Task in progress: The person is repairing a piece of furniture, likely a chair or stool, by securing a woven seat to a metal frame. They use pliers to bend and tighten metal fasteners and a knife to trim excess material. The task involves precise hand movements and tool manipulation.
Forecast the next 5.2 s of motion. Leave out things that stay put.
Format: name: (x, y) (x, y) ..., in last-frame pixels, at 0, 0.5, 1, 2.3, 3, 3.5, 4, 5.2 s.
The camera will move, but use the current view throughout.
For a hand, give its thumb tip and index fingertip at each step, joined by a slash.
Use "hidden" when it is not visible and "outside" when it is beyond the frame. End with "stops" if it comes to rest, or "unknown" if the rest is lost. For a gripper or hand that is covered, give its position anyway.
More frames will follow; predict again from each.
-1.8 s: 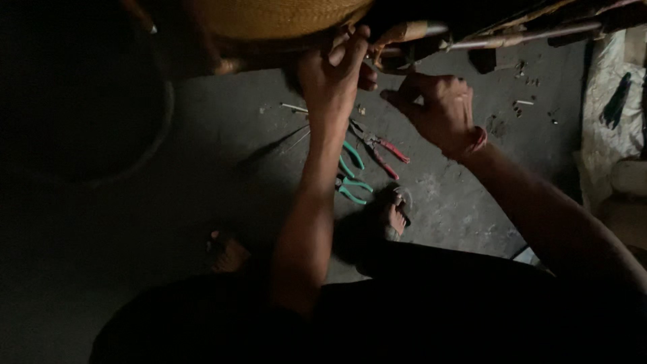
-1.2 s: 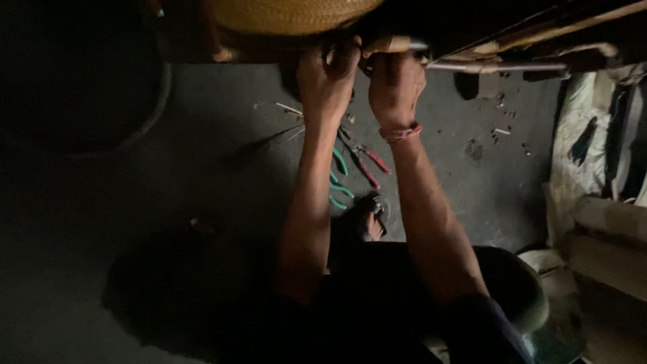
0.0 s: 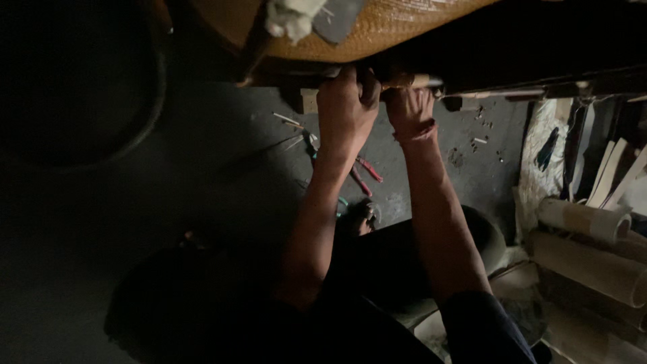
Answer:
left hand: (374, 74)/(362, 84) (373, 78)/(365, 84) (370, 77)/(364, 85) (363, 82)/(357, 83) (372, 99)/(373, 101) (376, 92)/(365, 77) (376, 93)/(367, 81) (369, 89)/(364, 86)
right hand: (385, 83)/(386, 67) (387, 83)/(390, 71) (383, 82)/(386, 64) (382, 88)/(384, 77) (385, 83)/(389, 70) (384, 78)/(389, 70) (376, 92)/(371, 77) (392, 87)/(380, 76)

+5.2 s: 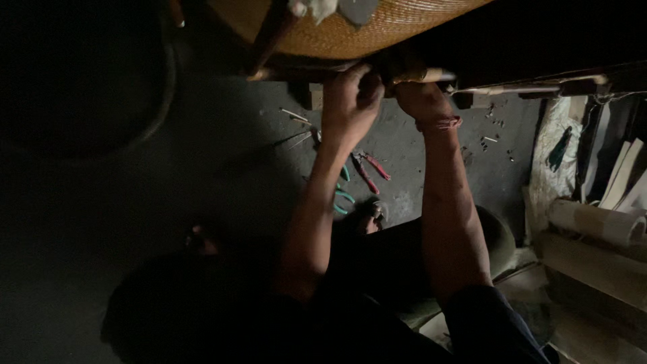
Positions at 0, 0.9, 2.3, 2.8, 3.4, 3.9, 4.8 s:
orange-brown binding strip: (393, 79) (391, 82) (393, 86) (394, 87) (401, 88) (393, 90) (388, 107)
left hand: (380, 80)/(375, 77) (375, 74)/(382, 77) (369, 69)/(376, 74) (368, 77)/(375, 71) (403, 86)/(400, 68) (402, 82)/(401, 73) (403, 85)/(403, 84)
right hand: (402, 79)/(391, 69) (386, 68)/(387, 57) (396, 118)/(406, 104) (426, 240)/(428, 206) (392, 125)/(420, 103) (386, 120)/(417, 91) (377, 143)/(396, 138)

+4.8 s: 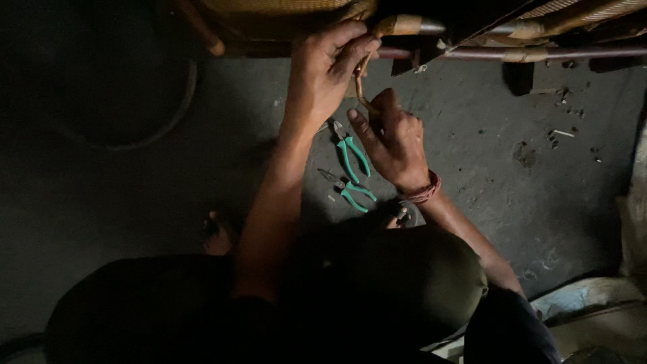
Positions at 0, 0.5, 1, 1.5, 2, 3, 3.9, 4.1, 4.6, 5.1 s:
red-handled pliers: (384, 155) (384, 155) (384, 155) (384, 155) (384, 155) (417, 190) (387, 169) (387, 166) (389, 149) (414, 171)
orange-brown binding strip: (361, 71) (365, 68) (363, 68) hidden hidden hidden (372, 91) (372, 89) (375, 87) hidden
left hand: (373, 41)/(376, 41) (349, 78)/(363, 76) (349, 91)/(373, 83) (344, 92)/(358, 92) unknown
right hand: (353, 115)/(376, 110) (371, 109)/(384, 96) (368, 124)/(393, 76) (369, 148)/(379, 112) (407, 197)/(418, 193) (413, 174)/(403, 186) (390, 193)/(377, 189) (388, 192)/(381, 191) (382, 162)/(403, 141) (409, 180)/(414, 176)

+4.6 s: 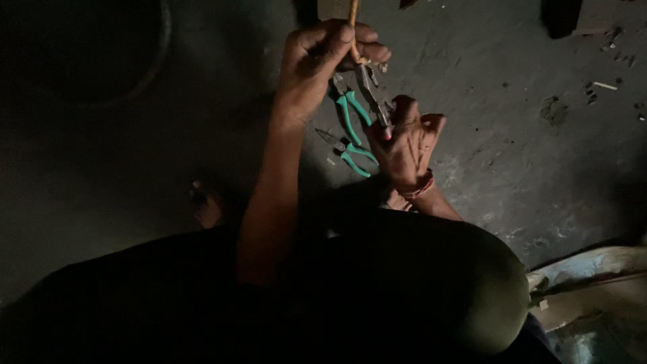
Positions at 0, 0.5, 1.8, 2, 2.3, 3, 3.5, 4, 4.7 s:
red-handled pliers: (378, 109) (414, 132) (355, 89) (353, 96) (380, 107) (387, 75) (389, 81) (389, 75) (390, 68)
orange-brown binding strip: (353, 22) hidden outside (357, 3) (364, 2) (370, 1) (371, 1) (371, 2) outside
left hand: (349, 34)/(371, 34) (357, 64)/(364, 61) (347, 9)/(365, 8) (343, 3)/(362, 2) (343, 25)/(355, 8) (345, 38)/(343, 18) (347, 36)/(347, 17) (347, 42)/(340, 16) (350, 35)/(346, 8)
right hand: (372, 125)/(396, 99) (409, 144)/(415, 140) (338, 129)/(359, 121) (359, 113)/(376, 103) (380, 128)/(383, 118) (407, 99)/(411, 70) (399, 104)/(401, 68) (391, 97)/(399, 88) (393, 82)/(410, 65)

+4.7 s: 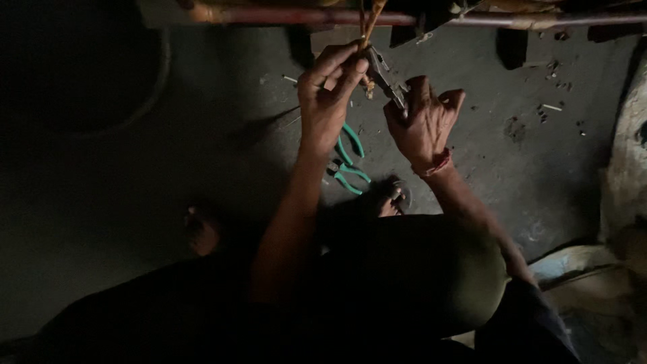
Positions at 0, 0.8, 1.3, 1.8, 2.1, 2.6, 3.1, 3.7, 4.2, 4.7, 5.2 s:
red-handled pliers: (392, 93) (399, 153) (411, 146) stops
knife: (271, 120) (290, 117) (301, 114) (402, 127) (426, 124) (402, 118) (400, 101) (418, 115) (406, 125) (436, 105) (436, 105)
larger green-handled cutting pliers: (347, 139) (347, 139) (347, 139) (347, 139) (347, 139) (347, 139) (347, 139) (347, 139) (347, 139) (355, 126) (361, 137)
orange-brown binding strip: (367, 36) (363, 46) (361, 52) (361, 52) (363, 48) (366, 45) (369, 38) (369, 44) (364, 53) (363, 56) (368, 77)
right hand: (393, 105)/(409, 91) (402, 154)/(416, 155) (348, 170)/(355, 165) (377, 147)/(375, 143) (411, 137)/(406, 158) (392, 134)/(403, 165) (394, 123)/(395, 136) (399, 124)/(399, 132) (392, 132)/(401, 128) (338, 143)/(354, 123) (401, 149)/(420, 134)

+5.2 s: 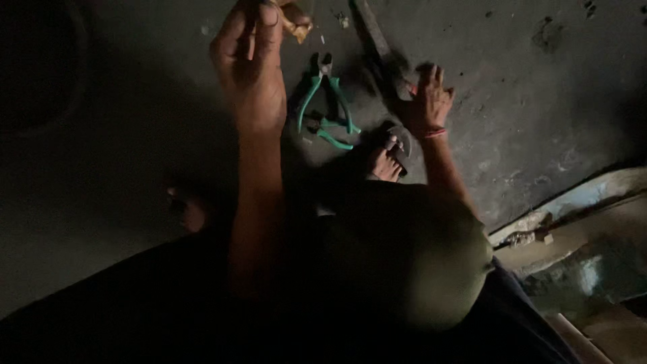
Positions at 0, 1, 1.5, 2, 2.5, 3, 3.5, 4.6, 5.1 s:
red-handled pliers: (406, 86) (410, 110) (368, 102) (361, 76) (370, 69) (365, 76) (317, 103) (328, 78) (334, 64)
orange-brown binding strip: (288, 18) outside outside outside outside outside outside outside outside
left hand: (265, 18)/(285, 22) (268, 10)/outside (259, 9)/outside (254, 13)/outside (257, 15)/(289, 4) (251, 16)/outside (267, 11)/(283, 22) (261, 19)/(291, 2) (264, 19)/(296, 11)
right hand: (388, 91)/(411, 69) (394, 115)/(395, 99) (372, 133)/(372, 139) (403, 108)/(379, 96) (411, 93)/(386, 80) (394, 119)/(380, 114) (318, 151)/(326, 135) (354, 93)/(352, 45) (370, 75)/(364, 45)

